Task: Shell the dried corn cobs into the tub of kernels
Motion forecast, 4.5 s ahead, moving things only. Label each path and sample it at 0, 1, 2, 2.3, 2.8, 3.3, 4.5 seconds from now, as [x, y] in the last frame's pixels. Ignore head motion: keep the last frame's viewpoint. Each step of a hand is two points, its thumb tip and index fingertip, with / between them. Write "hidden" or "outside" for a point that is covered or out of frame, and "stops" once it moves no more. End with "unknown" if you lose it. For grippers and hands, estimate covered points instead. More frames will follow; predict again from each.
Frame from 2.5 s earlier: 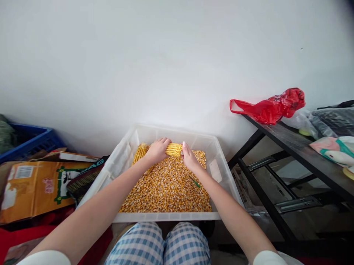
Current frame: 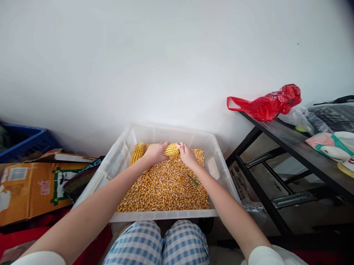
dried yellow corn cob: [169, 151] [171, 153] [170, 154] [170, 154] [169, 155] [168, 157] [165, 159]
left hand: [169, 156]/[167, 150] [169, 160]/[168, 152] [169, 162]/[170, 154] [172, 161]/[172, 155] [174, 163]/[175, 158] [173, 164]/[175, 162] [171, 153]/[176, 161]

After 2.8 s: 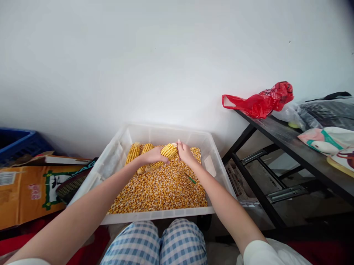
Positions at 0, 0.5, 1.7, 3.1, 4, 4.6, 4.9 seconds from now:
left hand: [169, 162]/[171, 158] [169, 163]/[171, 162] [166, 153]/[172, 160] [172, 161]/[174, 161] [172, 153]/[173, 159] [172, 153]/[175, 157] [171, 149]/[177, 154]
right hand: [178, 140]/[172, 148] [175, 144]/[173, 151] [175, 142]/[171, 149] [184, 137]/[178, 147] [179, 139]/[175, 144] [182, 139]/[176, 143] [185, 135]/[176, 140]

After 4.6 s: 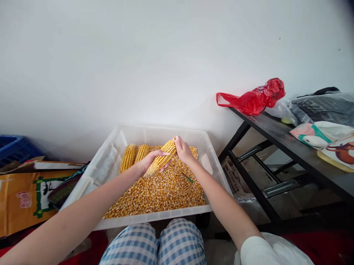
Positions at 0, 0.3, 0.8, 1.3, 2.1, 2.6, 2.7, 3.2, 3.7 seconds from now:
left hand: [167, 153]/[171, 158] [166, 149]/[172, 154] [167, 143]/[174, 152] [168, 141]/[176, 148] [165, 142]/[175, 149] [165, 144]/[166, 148] [165, 146]/[164, 149] [165, 147]/[167, 148] [161, 143]/[162, 144]
right hand: [177, 139]/[172, 143] [180, 135]/[171, 140] [174, 139]/[171, 143] [176, 137]/[171, 142] [169, 143]/[169, 144] [170, 145]/[170, 142] [171, 146]/[170, 142] [171, 149]/[169, 144] [169, 143]/[163, 146]

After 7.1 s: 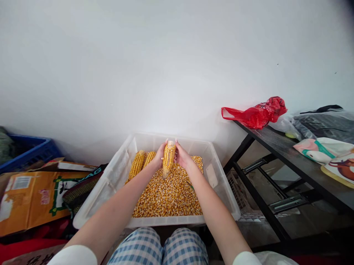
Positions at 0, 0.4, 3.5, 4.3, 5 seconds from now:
left hand: [167, 141]/[177, 149] [167, 141]/[177, 149] [165, 138]/[170, 142] [165, 141]/[170, 144] [162, 140]/[167, 143]
right hand: [174, 142]/[171, 150] [174, 143]/[172, 150] [168, 144]/[171, 141] [168, 146]/[167, 142] [167, 147]/[170, 142]

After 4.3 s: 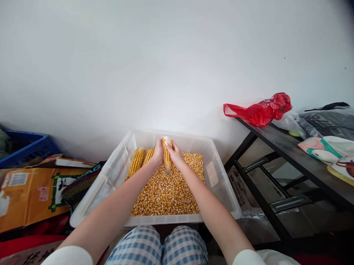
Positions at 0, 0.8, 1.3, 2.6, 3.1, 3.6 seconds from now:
dried yellow corn cob: [166, 154] [166, 153] [164, 149] [160, 148] [160, 148] [156, 147]
right hand: [168, 144]/[167, 140] [167, 144]/[170, 139] [166, 144]/[165, 141] [161, 148]/[159, 142] [169, 141]/[160, 142] [160, 151]/[158, 142]

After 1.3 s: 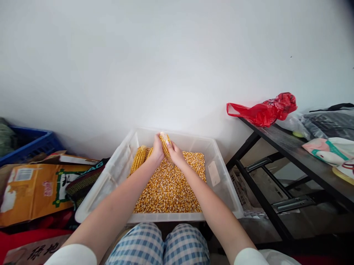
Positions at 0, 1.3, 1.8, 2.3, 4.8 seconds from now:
right hand: [168, 143]/[167, 140] [164, 147]/[162, 141] [172, 139]/[163, 140] [163, 149]/[161, 140] [164, 148]/[163, 146]

